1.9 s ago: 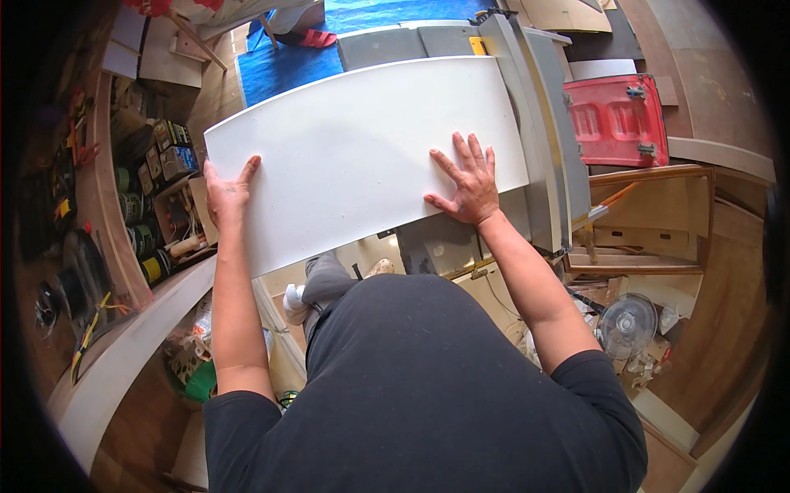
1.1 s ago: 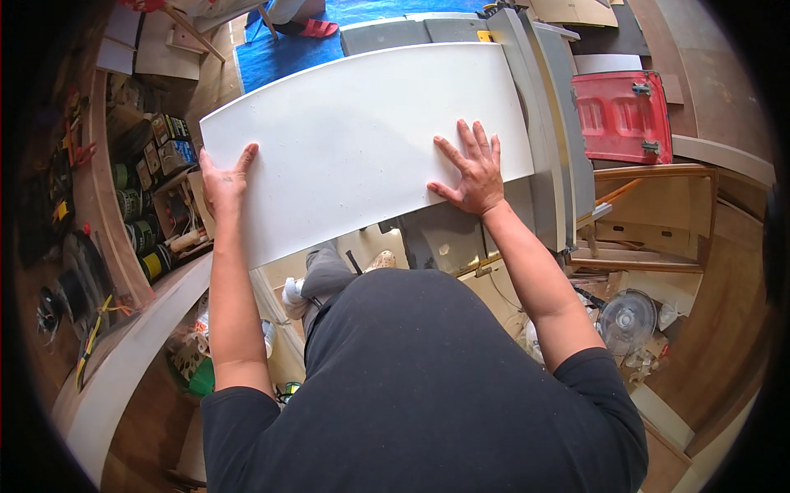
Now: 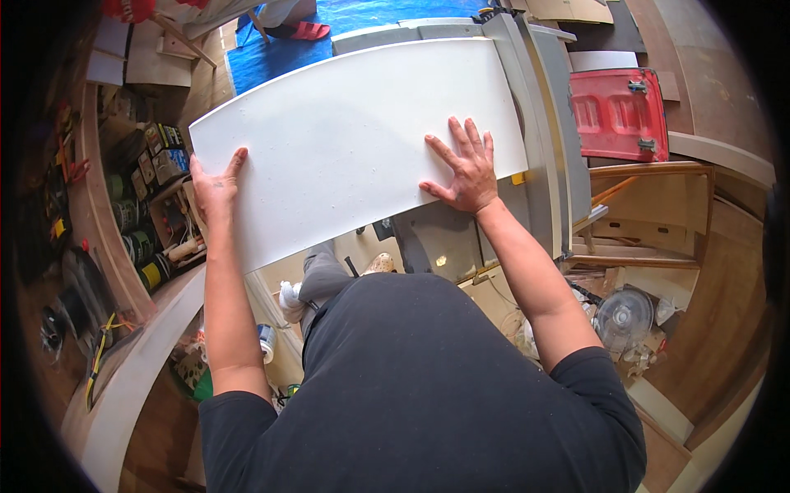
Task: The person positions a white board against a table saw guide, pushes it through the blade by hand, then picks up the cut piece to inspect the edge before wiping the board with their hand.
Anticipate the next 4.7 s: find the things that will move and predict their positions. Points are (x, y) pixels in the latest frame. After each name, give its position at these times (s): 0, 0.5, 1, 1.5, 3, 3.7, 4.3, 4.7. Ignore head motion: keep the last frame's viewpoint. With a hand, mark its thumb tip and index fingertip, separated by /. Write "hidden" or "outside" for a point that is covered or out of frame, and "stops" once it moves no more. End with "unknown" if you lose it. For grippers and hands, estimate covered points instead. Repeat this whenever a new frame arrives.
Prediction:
white laminated board: (358, 141) (357, 138) (354, 131) (354, 128) (351, 116) (348, 110) (328, 104) (304, 133)
left hand: (247, 150)/(194, 153) (246, 145)/(195, 147) (245, 140)/(196, 142) (244, 133)/(197, 136) (236, 125)/(188, 132) (236, 121)/(189, 128) (208, 121)/(175, 128) (169, 165)/(147, 174)

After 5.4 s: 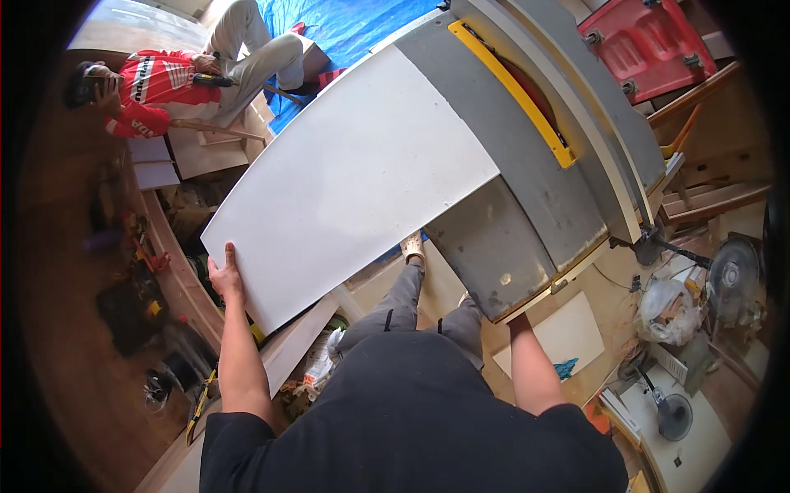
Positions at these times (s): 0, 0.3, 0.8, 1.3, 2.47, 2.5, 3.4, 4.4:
white laminated board: (348, 181) (343, 186) (357, 184) (363, 173) (365, 175) (365, 174) (357, 179) (346, 187)
left hand: (231, 242)/(212, 254) (227, 249)/(214, 258) (239, 243)/(227, 251) (256, 228)/(251, 236) (250, 230)/(245, 236) (250, 229)/(246, 235) (239, 231)/(234, 237) (230, 233)/(218, 242)
right hand: (496, 283)/(497, 282) (495, 365)/(494, 371) (463, 219)/(478, 189) (466, 193)/(479, 171) (451, 132)/(456, 134) (451, 131)/(456, 133) (466, 132)/(465, 134) (457, 133)/(458, 132)

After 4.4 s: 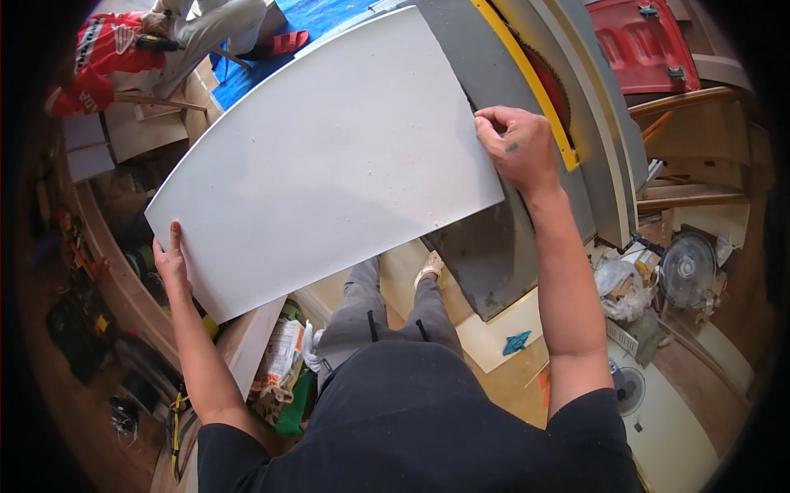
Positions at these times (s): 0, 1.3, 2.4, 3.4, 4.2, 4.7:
white laminated board: (328, 166) (329, 156) (325, 166) (346, 224) (331, 225) (383, 243)
left hand: (176, 221)/(162, 230) (200, 200)/(194, 209) (186, 210)/(198, 222) (241, 325)/(241, 326) (253, 332)/(264, 335) (277, 318)/(288, 316)
right hand: (484, 120)/(481, 119) (471, 134)/(476, 111) (467, 168)/(469, 141) (546, 267)/(553, 264) (556, 268)/(561, 234) (558, 267)/(557, 237)

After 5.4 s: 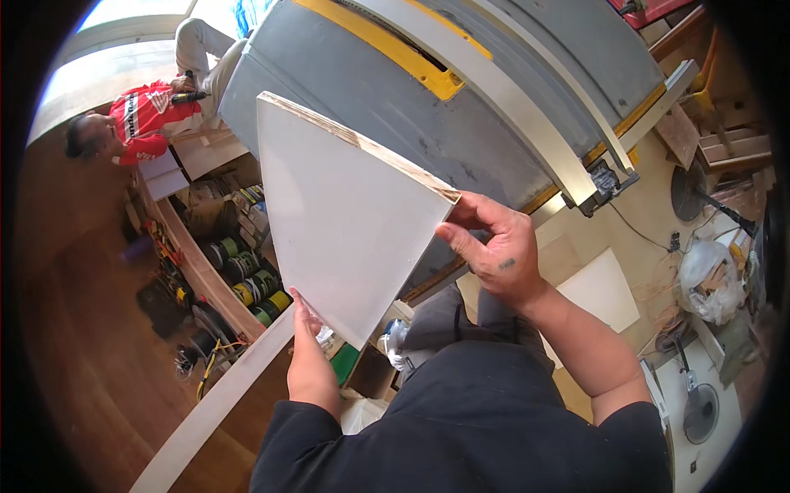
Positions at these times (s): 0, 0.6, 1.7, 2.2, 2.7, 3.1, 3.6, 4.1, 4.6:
white laminated board: (344, 218) (357, 209) (324, 282) (327, 278) (329, 276) (325, 277) (330, 272) (309, 293) (329, 264)
left hand: (288, 288)/(312, 290) (282, 295)/(301, 296) (261, 340)/(287, 303) (258, 336)/(290, 304) (265, 340)/(297, 306) (258, 333)/(296, 304) (266, 339)/(300, 307) (286, 361)/(276, 340) (277, 352)/(296, 312)
right hand: (439, 230)/(444, 199) (508, 258)/(523, 253) (386, 302)/(358, 244) (366, 401)/(338, 392) (387, 202)/(380, 131) (371, 408)/(347, 393) (357, 137)/(351, 69) (279, 352)/(261, 324) (323, 112)/(362, 57)

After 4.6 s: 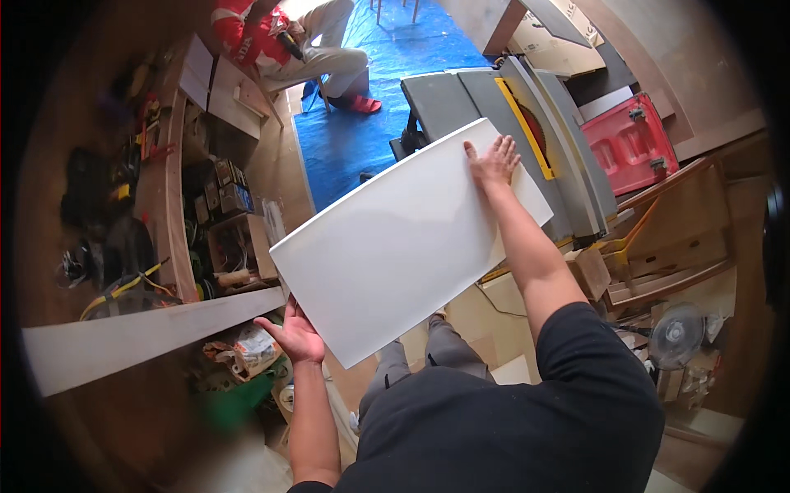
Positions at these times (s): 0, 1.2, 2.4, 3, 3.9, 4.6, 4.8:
white laminated board: (411, 239) (417, 221) (529, 202) (505, 225) (409, 218) (443, 213) (454, 199)
left hand: (254, 321)/(299, 286) (295, 265)/(303, 275) (404, 148)/(403, 181) (437, 96)/(415, 122) (314, 53)/(345, 51) (362, 85)/(368, 91) (396, 80)/(393, 89)
right hand: (465, 143)/(504, 135) (528, 214)/(519, 216) (621, 262)/(611, 251) (548, 353)/(551, 338) (574, 308)/(581, 293) (556, 298)/(569, 285) (554, 283)/(565, 267)

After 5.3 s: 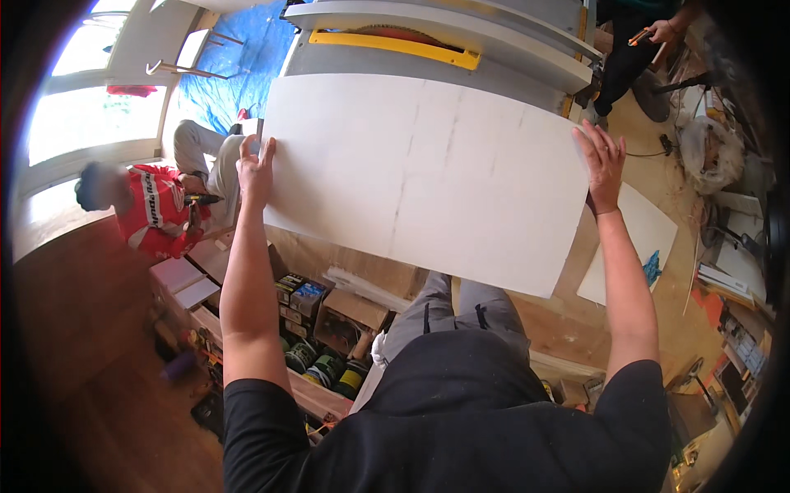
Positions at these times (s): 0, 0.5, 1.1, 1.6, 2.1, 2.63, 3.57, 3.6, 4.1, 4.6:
white laminated board: (422, 176) (423, 173) (410, 165) (410, 164) (414, 150) stops
left hand: (274, 141)/(254, 139) (313, 133)/(279, 104) (388, 137)/(363, 99) unknown
right hand: (582, 154)/(577, 128) (549, 184)/(561, 143) (431, 195)/(464, 157) (425, 191)/(466, 148) (518, 224)/(513, 225) (558, 348)/(561, 324) (330, 287)/(323, 285) (337, 299)/(337, 297) (504, 278)/(509, 285) (430, 331)/(440, 337)

